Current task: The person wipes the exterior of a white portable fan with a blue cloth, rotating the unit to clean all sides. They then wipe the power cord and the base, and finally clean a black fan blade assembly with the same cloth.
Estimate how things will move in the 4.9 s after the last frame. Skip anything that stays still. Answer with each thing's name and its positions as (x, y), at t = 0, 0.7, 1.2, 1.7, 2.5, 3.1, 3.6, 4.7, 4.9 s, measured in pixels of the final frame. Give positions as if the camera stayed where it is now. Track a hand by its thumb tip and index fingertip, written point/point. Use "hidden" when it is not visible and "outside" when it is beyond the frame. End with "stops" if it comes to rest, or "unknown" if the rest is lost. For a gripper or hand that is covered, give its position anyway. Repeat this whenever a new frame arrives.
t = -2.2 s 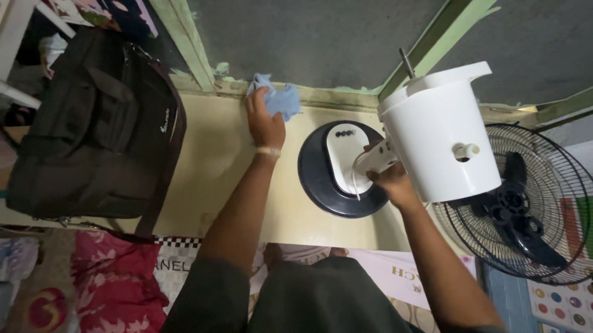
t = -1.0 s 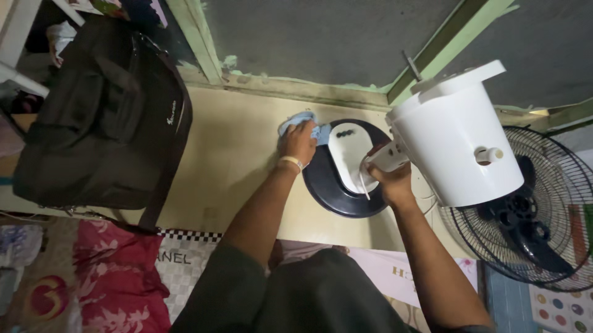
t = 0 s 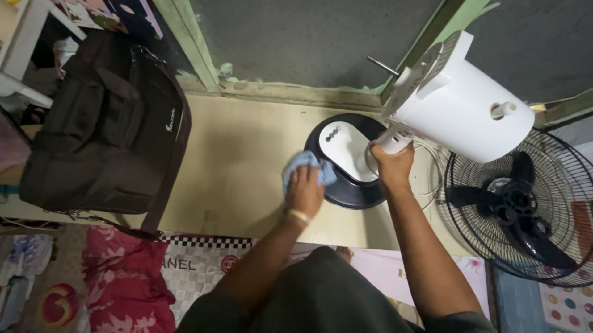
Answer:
white fan body with black base: (419, 120) (413, 136) (413, 136) (413, 137) (406, 136) (398, 130) (396, 126) (393, 129) (391, 126)
blue cloth: (308, 169) (310, 136) (303, 149) (329, 124) (298, 152) (315, 125) (305, 158) (319, 125) (304, 148)
left hand: (320, 184)/(317, 164) (309, 130)/(305, 114) (311, 158)/(306, 143) (342, 135)/(346, 121) (303, 163)/(303, 146) (339, 140)/(344, 128) (321, 173)/(326, 158) (337, 136)/(343, 126) (318, 159)/(318, 143)
right hand: (373, 144)/(388, 133) (373, 166)/(377, 146) (374, 153)/(382, 145) (380, 155)/(380, 142) (370, 140)/(383, 134) (365, 152)/(365, 134) (361, 147)/(362, 132) stops

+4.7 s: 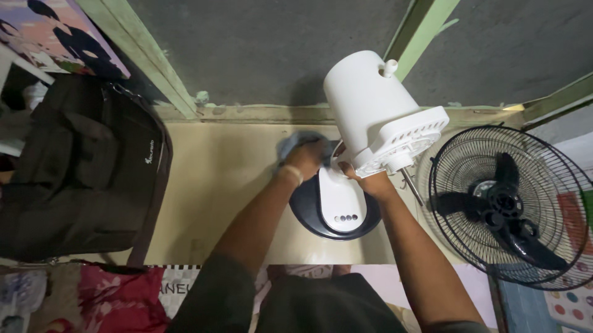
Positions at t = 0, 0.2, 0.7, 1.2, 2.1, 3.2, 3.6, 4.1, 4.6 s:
white fan body with black base: (369, 146) (367, 144) (365, 143) (368, 150) (366, 153) (359, 139) stops
blue cloth: (301, 146) (288, 170) (288, 209) (295, 209) (305, 164) (293, 182) (289, 200) (286, 185) (357, 208)
left hand: (319, 155)/(325, 145) (303, 180)/(301, 164) (294, 218)/(288, 198) (294, 209)/(288, 195) (302, 156)/(302, 142) (311, 194)/(312, 180) (303, 223)/(306, 204) (297, 196)/(296, 177) (376, 232)/(385, 221)
right hand: (340, 166)/(339, 155) (340, 165)/(340, 153) (333, 159)/(344, 147) (342, 172)/(341, 164) (340, 173)/(339, 166) (332, 151)/(336, 143) (329, 150)/(336, 142) (336, 151)/(338, 141) (354, 160)/(353, 140)

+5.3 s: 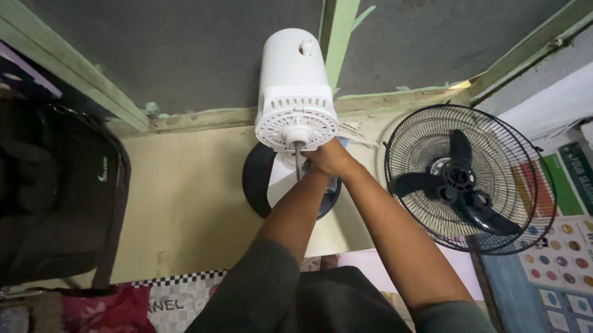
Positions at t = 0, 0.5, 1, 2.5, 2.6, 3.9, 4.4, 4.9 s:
blue cloth: (334, 180) (320, 199) (276, 224) (260, 170) (264, 169) (291, 179) (292, 196) (260, 166)
left hand: (338, 147)/(338, 135) (337, 222)/(343, 208) (278, 248)/(289, 241) (278, 181)/(279, 164) (282, 172)/(279, 152) (333, 164)/(332, 157) (304, 207)/(315, 193) (272, 160)/(277, 146)
right hand: (302, 152)/(297, 131) (299, 151)/(294, 132) (297, 150)/(295, 130) (292, 147)/(292, 133) stops

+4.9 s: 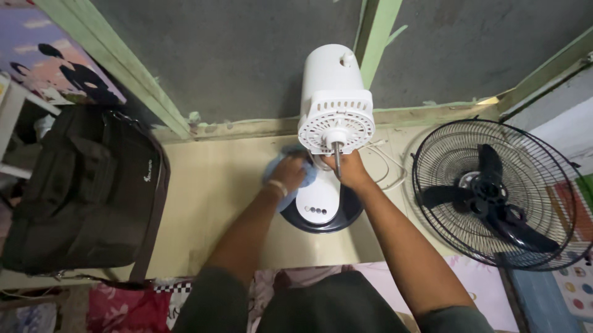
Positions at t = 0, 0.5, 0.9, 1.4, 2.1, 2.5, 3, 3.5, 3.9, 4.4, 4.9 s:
white fan body with black base: (332, 134) (333, 133) (332, 133) (332, 135) (331, 137) (332, 136) (332, 136) (331, 137) (333, 135) (339, 132) (335, 109)
blue cloth: (289, 176) (290, 177) (304, 197) (320, 207) (327, 223) (297, 218) (319, 210) (289, 204) (290, 211) (295, 188) (357, 152)
left hand: (301, 169)/(306, 156) (304, 171)/(307, 152) (326, 207)/(332, 198) (327, 213)/(334, 208) (325, 224)/(337, 210) (302, 224)/(312, 217) (329, 227)/(341, 213) (286, 211)/(293, 196) (295, 217)/(291, 202) (285, 196)/(278, 177) (350, 177)/(357, 157)
right hand: (321, 155)/(323, 144) (323, 156)/(324, 143) (322, 157)/(322, 144) (321, 157)/(322, 146) (321, 155)/(322, 144) (320, 154)/(320, 146) (320, 156)/(322, 148) (320, 155)/(322, 144) (318, 152)/(321, 138) (322, 157)/(323, 135) (332, 152)/(334, 135)

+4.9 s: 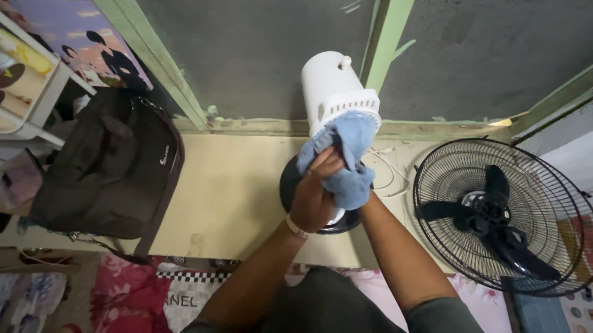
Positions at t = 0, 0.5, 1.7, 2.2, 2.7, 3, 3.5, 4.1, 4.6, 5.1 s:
white fan body with black base: (334, 116) (340, 137) (334, 138) (334, 138) (334, 138) (334, 138) (334, 138) (333, 137) (339, 136) (325, 142)
blue cloth: (343, 157) (296, 130) (309, 215) (289, 184) (297, 188) (296, 193) (298, 225) (330, 195) (335, 198) (299, 193)
white power cord: (389, 174) (389, 174) (384, 179) (385, 171) (393, 175) (380, 163) (375, 78) (396, 136) (395, 152) (389, 157)
left hand: (335, 181)/(342, 161) (284, 153)/(286, 124) (288, 195)/(304, 189) (286, 145)/(300, 153) (311, 153)/(318, 156) (298, 162)/(304, 163) (291, 198)/(297, 200) (340, 170)/(320, 150) (345, 161)/(333, 158) (327, 183)/(324, 155)
right hand: (330, 157)/(334, 141) (323, 153)/(327, 139) (340, 191)/(341, 184) (363, 182)/(368, 171) (367, 197)/(366, 180) (382, 163)/(378, 160) (400, 83)/(390, 73) (412, 119)/(411, 111) (411, 138)/(406, 126) (408, 139)/(402, 128)

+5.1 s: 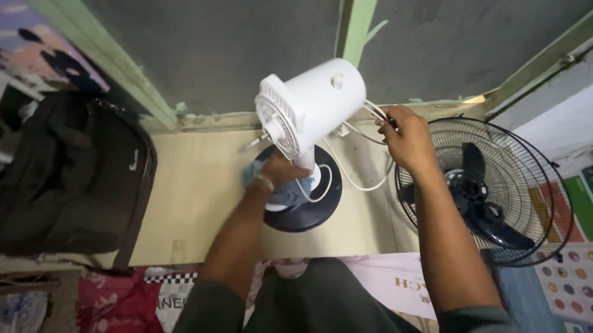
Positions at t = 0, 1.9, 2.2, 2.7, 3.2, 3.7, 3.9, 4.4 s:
white fan body with black base: (304, 134) (292, 134) stops
blue cloth: (283, 188) (276, 199) (278, 196) (268, 194) (260, 209) (272, 245) (281, 247) (299, 229)
white power cord: (369, 143) (252, 141) (244, 61) (188, 44) (191, 47) (366, 112) (419, 132) (410, 168)
left hand: (310, 175)/(305, 147) (255, 162)/(269, 165) (256, 159)/(267, 164) (236, 163)/(250, 166) (233, 187)/(242, 186) (276, 224)/(278, 217) (293, 232)/(303, 220) (321, 208)/(332, 203)
right hand: (385, 124)/(378, 113) outside (243, 10)/(228, 13) outside unknown

